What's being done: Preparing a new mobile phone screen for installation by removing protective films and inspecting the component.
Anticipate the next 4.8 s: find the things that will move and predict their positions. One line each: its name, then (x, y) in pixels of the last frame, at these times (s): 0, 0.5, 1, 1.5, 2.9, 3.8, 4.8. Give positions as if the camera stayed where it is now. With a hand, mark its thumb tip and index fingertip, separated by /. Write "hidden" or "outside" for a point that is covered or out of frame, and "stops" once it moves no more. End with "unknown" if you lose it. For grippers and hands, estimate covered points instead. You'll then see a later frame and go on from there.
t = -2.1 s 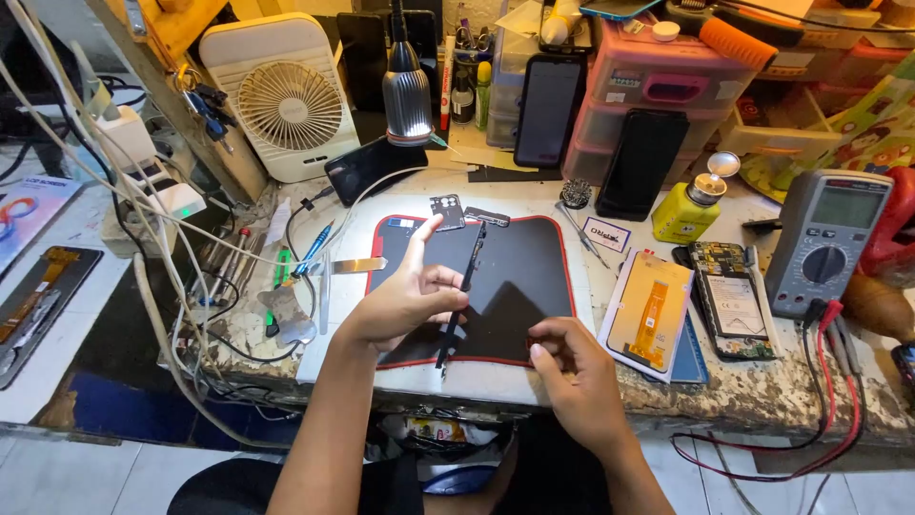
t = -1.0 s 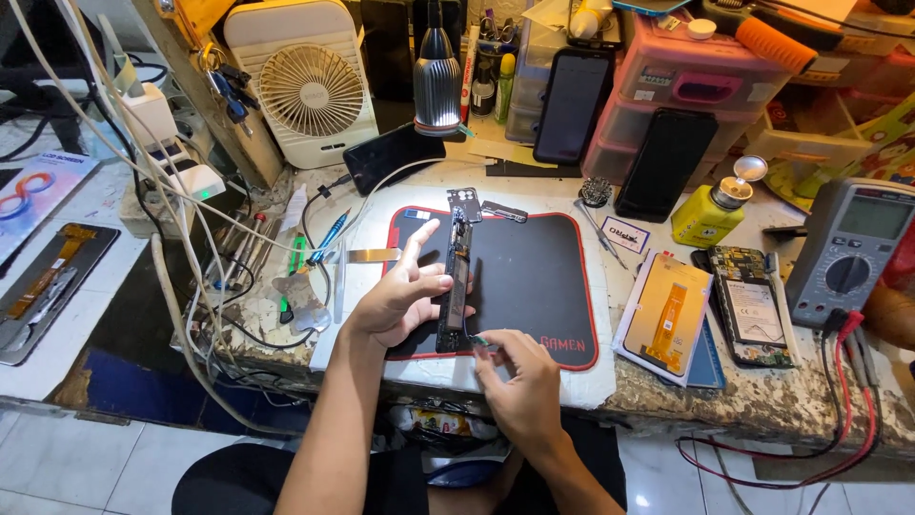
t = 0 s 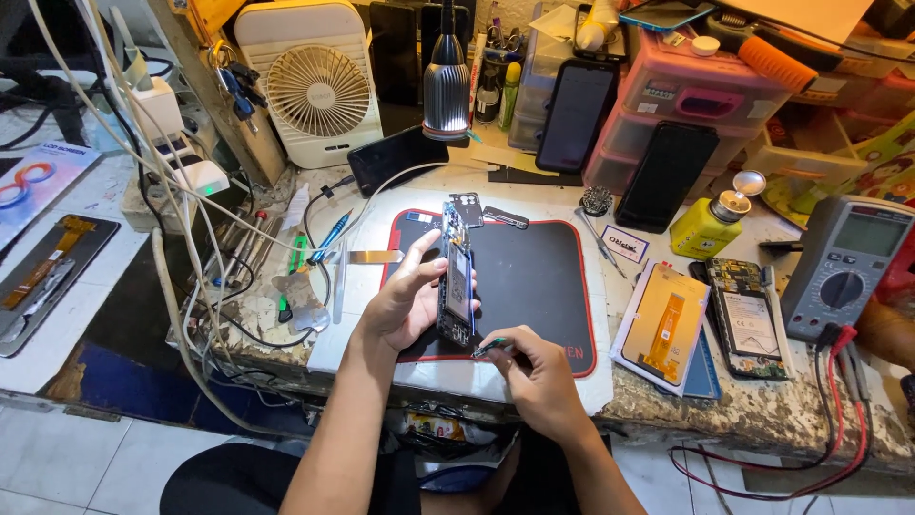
opened phone chassis: (456, 278) (456, 283) (431, 279) (401, 279) (489, 288) (493, 292) (459, 302)
small blue circuit board: (495, 343) (560, 275) (568, 281) stops
new phone screen with orange flex cable: (662, 325) (662, 325) (662, 325) (662, 325) (663, 341) (657, 313) (352, 369)
left hand: (445, 263)/(437, 230) (439, 285)/(444, 229) (415, 279)/(417, 217) (376, 273)/(389, 215) (495, 325)/(496, 233) (524, 311)/(511, 251) (351, 360)/(339, 348)
right hand: (490, 352)/(481, 350) (566, 288)/(566, 279) (521, 327)/(534, 291) (388, 490)/(381, 478) (707, 333)/(648, 308) (684, 292)/(649, 286) (381, 439)/(383, 342)

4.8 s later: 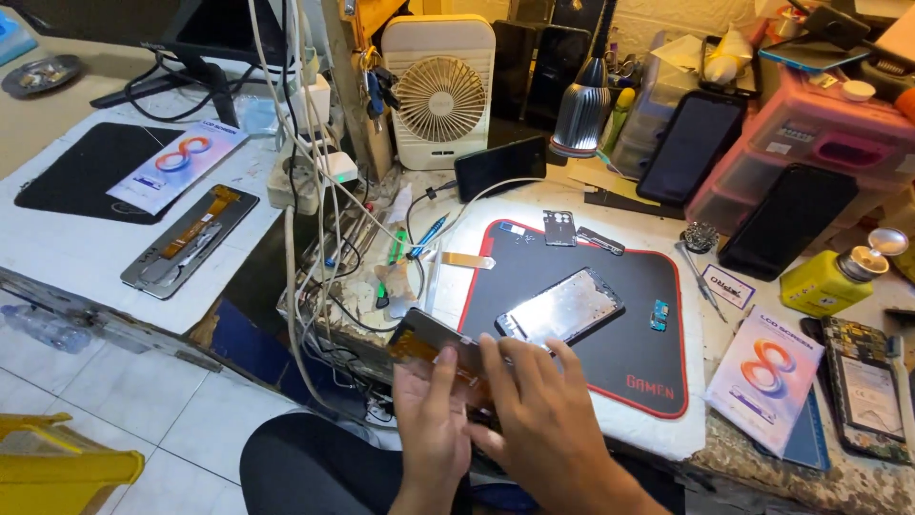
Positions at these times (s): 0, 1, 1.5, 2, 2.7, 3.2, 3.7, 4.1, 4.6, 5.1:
new phone screen with orange flex cable: (446, 360) (455, 334) (534, 250) stops
metal tweezers: (433, 278) (507, 252) (574, 232) (579, 256) (585, 261) (582, 257) stops
left hand: (447, 352)/(436, 338) (453, 303)/(437, 277) (541, 230)/(524, 201) (540, 234)/(517, 200) (542, 233)/(528, 213) stops
right hand: (465, 432)/(485, 340) (512, 238)/(518, 252) (571, 239)/(561, 253) (566, 252)/(559, 237) (563, 250)/(556, 242) (560, 249)/(554, 249) (561, 247)/(554, 245) (560, 247)/(555, 244) (562, 246)/(556, 238) (566, 243)/(560, 238)

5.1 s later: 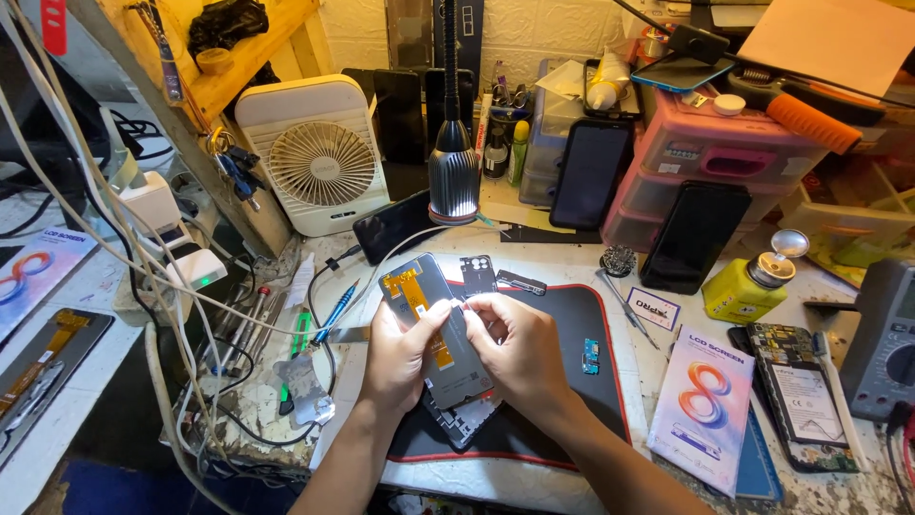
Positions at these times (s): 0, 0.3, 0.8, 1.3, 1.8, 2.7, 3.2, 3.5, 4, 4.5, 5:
new phone screen with orange flex cable: (436, 330) (436, 332) (436, 330) (437, 331) (439, 331) (423, 329) (423, 330) (425, 329) (425, 330) (424, 329) (411, 339)
left hand: (448, 306)/(433, 286) (451, 305)/(439, 285) (448, 305)/(434, 287) (451, 306)/(436, 286) (452, 306)/(436, 287) (434, 304)/(406, 272) (440, 303)/(407, 268) (441, 304)/(406, 266) (442, 304)/(408, 268) (440, 304)/(403, 270) (428, 324)/(378, 289)
right hand: (471, 314)/(465, 307) (471, 314)/(463, 308) (471, 311)/(463, 307) (468, 308)/(463, 307) (471, 307)/(466, 308) (465, 316)/(456, 307) (460, 317)/(454, 306) (461, 316)/(457, 307) (460, 316)/(456, 308) (456, 314)/(454, 310) (453, 325)/(454, 315)

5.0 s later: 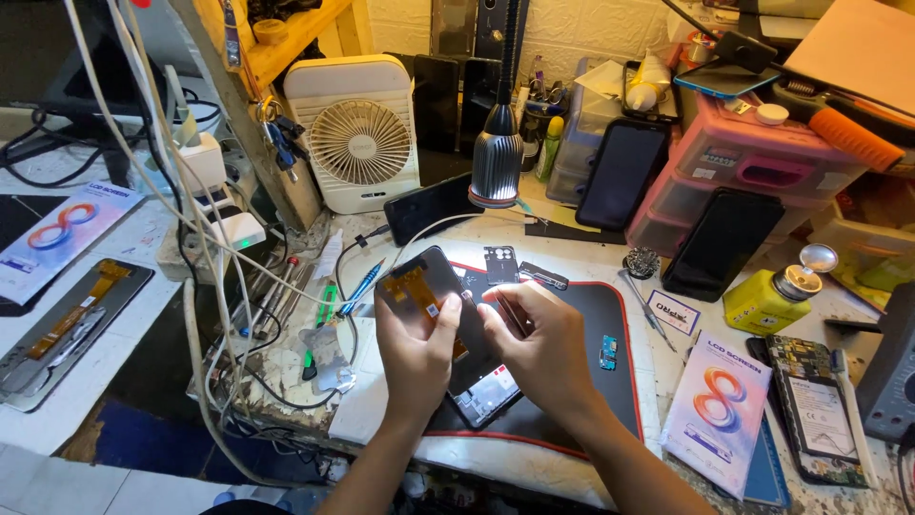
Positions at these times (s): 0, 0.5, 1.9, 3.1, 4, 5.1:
new phone screen with orange flex cable: (439, 319) (438, 358) (435, 379) (435, 383) (390, 407) (428, 348)
metal tweezers: (513, 315) (511, 361) (511, 373) hidden (510, 401) outside
left hand: (456, 305)/(411, 267) (465, 357)/(418, 321) (466, 386)/(426, 341) (464, 387)/(416, 346) (411, 401)/(372, 358) (433, 322)/(424, 310)
right hand: (483, 308)/(484, 298) (480, 347)/(478, 345) (488, 363)/(491, 376) (480, 371)/(485, 369) (478, 379)/(478, 378) outside

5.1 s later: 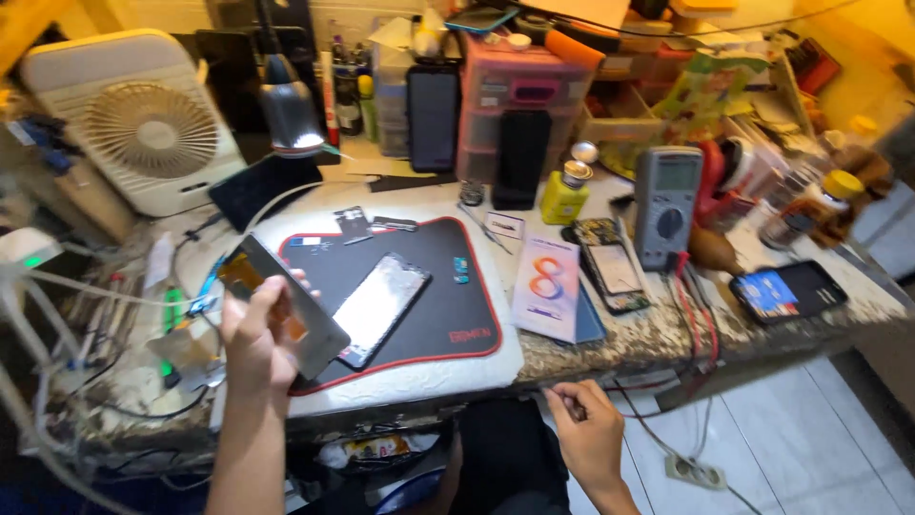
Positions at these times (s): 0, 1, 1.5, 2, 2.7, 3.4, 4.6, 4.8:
new phone screen with orange flex cable: (283, 308) (262, 306) (262, 314) (267, 321) (267, 316) (257, 319) (295, 333) (310, 348)
metal tweezers: (570, 406) (573, 397) (490, 320) (413, 272) stops
small white card labelled Original: (505, 226) (505, 226) (505, 226) (492, 220) (319, 273) (199, 355) (489, 228) (489, 228)
left hand: (279, 280)/(269, 274) (250, 280)/(240, 268) (249, 291)/(233, 276) (255, 291)/(251, 278) (253, 290)/(249, 278) (241, 296)/(238, 280) (303, 306)/(258, 277) (313, 323)/(283, 294)
right hand: (548, 393)/(551, 397) (557, 389)/(570, 390) (473, 295)/(464, 283) (473, 218)/(475, 228) (338, 282)/(329, 278) (219, 358)/(218, 359) (380, 300)/(372, 300) (350, 315)/(336, 308)

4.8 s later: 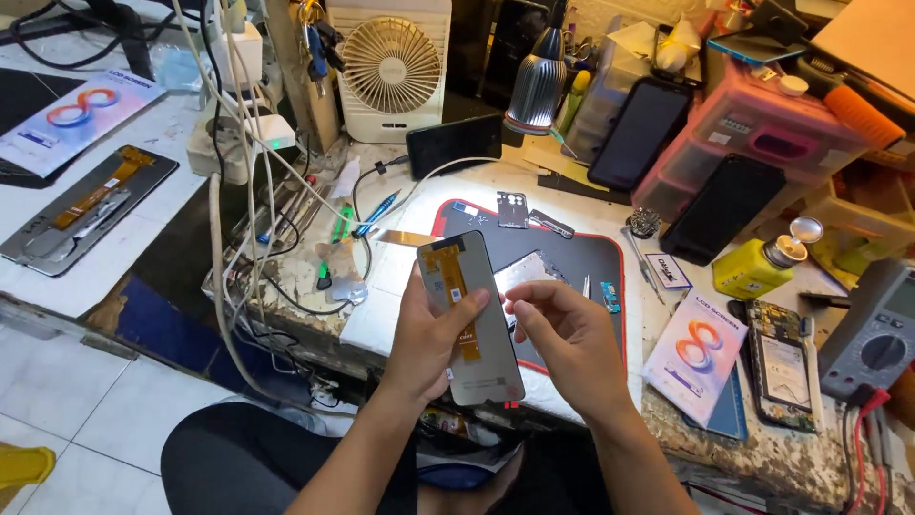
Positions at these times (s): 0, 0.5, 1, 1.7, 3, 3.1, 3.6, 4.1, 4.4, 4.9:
left hand: (487, 297)/(462, 257) (492, 301)/(458, 257) (498, 310)/(462, 258) (496, 300)/(470, 259) (495, 280)/(496, 257) (490, 282)/(501, 268) (482, 276)/(512, 274) (478, 279)/(508, 271) stops
right hand: (519, 304)/(504, 291) (511, 297)/(503, 310) (516, 301)/(502, 296) (516, 292)/(501, 298) (509, 295)/(499, 293) (508, 293)/(498, 290) (493, 299)/(483, 289) (498, 296)/(497, 285) stops

